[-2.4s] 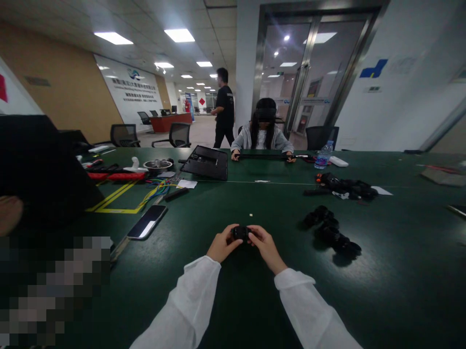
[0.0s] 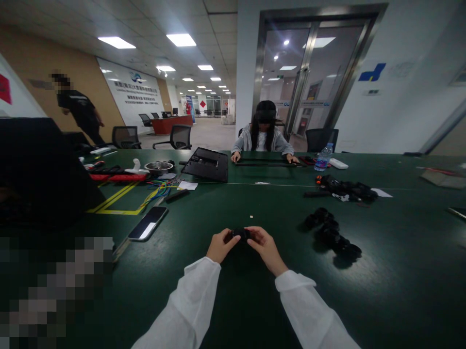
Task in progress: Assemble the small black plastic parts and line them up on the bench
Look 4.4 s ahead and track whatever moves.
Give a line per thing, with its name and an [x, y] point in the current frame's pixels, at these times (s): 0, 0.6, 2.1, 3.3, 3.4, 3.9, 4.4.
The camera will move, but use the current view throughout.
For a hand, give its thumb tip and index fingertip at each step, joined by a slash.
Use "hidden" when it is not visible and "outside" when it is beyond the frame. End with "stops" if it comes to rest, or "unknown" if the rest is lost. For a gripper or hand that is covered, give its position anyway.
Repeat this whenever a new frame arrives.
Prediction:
black plastic ring nut: [231, 236] [222, 228] [236, 232] [325, 237] [324, 235] [328, 234] hidden
black plastic threaded connector body: [244, 235] [266, 221] hidden hidden hidden hidden hidden
left hand: [239, 237]/[236, 238] [221, 223]/[224, 231] [233, 232]/[236, 225] [217, 224]/[217, 220] stops
right hand: [249, 241]/[248, 230] [275, 225]/[274, 220] [264, 242]/[261, 222] [323, 235]/[327, 231] [325, 234]/[328, 228] [329, 236]/[326, 231] [322, 243]/[322, 239]

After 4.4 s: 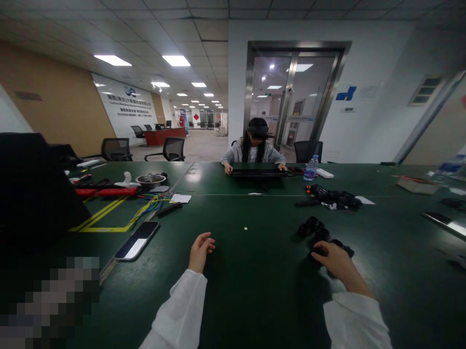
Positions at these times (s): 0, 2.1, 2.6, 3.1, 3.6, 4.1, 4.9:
black plastic ring nut: hidden hidden [261, 246] [231, 253] [227, 249] stops
black plastic threaded connector body: hidden hidden [268, 246] [241, 249] stops
left hand: [211, 239]/[210, 234] [211, 239]/[211, 235] [231, 254]/[230, 238] [236, 259]/[238, 246] [233, 255]/[233, 239] [234, 256]/[232, 239] [231, 250]/[231, 240]

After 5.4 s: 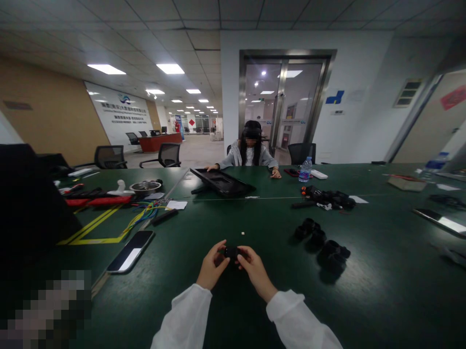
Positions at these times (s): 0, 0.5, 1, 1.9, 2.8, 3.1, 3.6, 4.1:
left hand: [228, 259]/[226, 241] [228, 256]/[229, 248] [231, 260]/[229, 250] [229, 258]/[229, 251] [230, 262]/[229, 247] [230, 257]/[226, 256] [230, 257]/[229, 254] [228, 262]/[231, 247]

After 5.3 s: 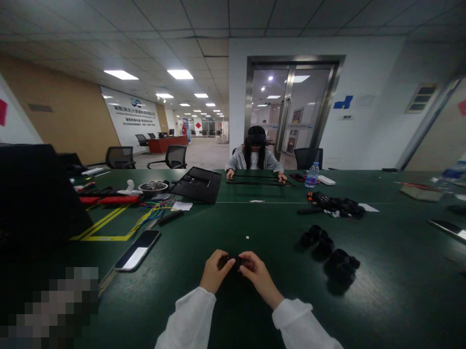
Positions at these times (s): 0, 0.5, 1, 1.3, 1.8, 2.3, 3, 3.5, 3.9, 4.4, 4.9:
left hand: [233, 259]/[231, 259] [234, 263]/[234, 252] [233, 266]/[234, 250] [234, 262]/[235, 253] [235, 262]/[234, 257] [234, 264]/[233, 248] [232, 266]/[235, 249] [235, 264]/[235, 256] [235, 261]/[229, 267] [234, 263]/[230, 269] [233, 260]/[233, 250]

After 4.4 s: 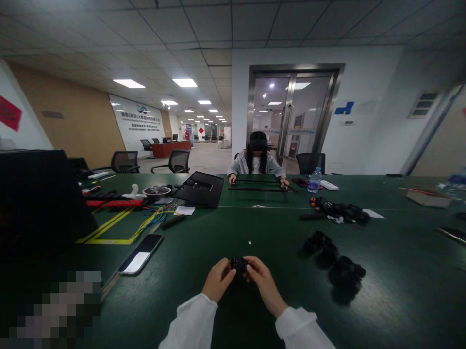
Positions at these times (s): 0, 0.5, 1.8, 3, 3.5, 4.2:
left hand: [236, 268]/[233, 275] [236, 266]/[236, 255] [234, 263]/[230, 278] [234, 269]/[237, 264] [237, 268]/[238, 261] [235, 265]/[234, 266]

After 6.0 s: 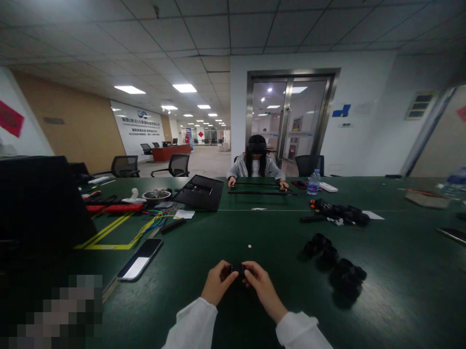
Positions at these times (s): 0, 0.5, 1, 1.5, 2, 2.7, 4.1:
black plastic ring nut: [234, 270] [234, 271] [234, 274] [234, 272] [238, 274] [237, 271] [221, 255]
black plastic threaded connector body: [242, 271] [241, 272] [242, 274] [242, 272] [245, 274] [246, 269] [289, 252]
left hand: [237, 272]/[234, 272] [236, 272]/[236, 266] [235, 270]/[235, 269] [238, 273]/[236, 274] [236, 268]/[234, 285] [241, 277]/[242, 270] [220, 258]/[218, 253]
right hand: [246, 270]/[243, 266] [244, 273]/[241, 267] [245, 275]/[242, 266] [247, 274]/[243, 264] [241, 282]/[241, 265] [246, 275]/[246, 263] [293, 251]/[286, 248]

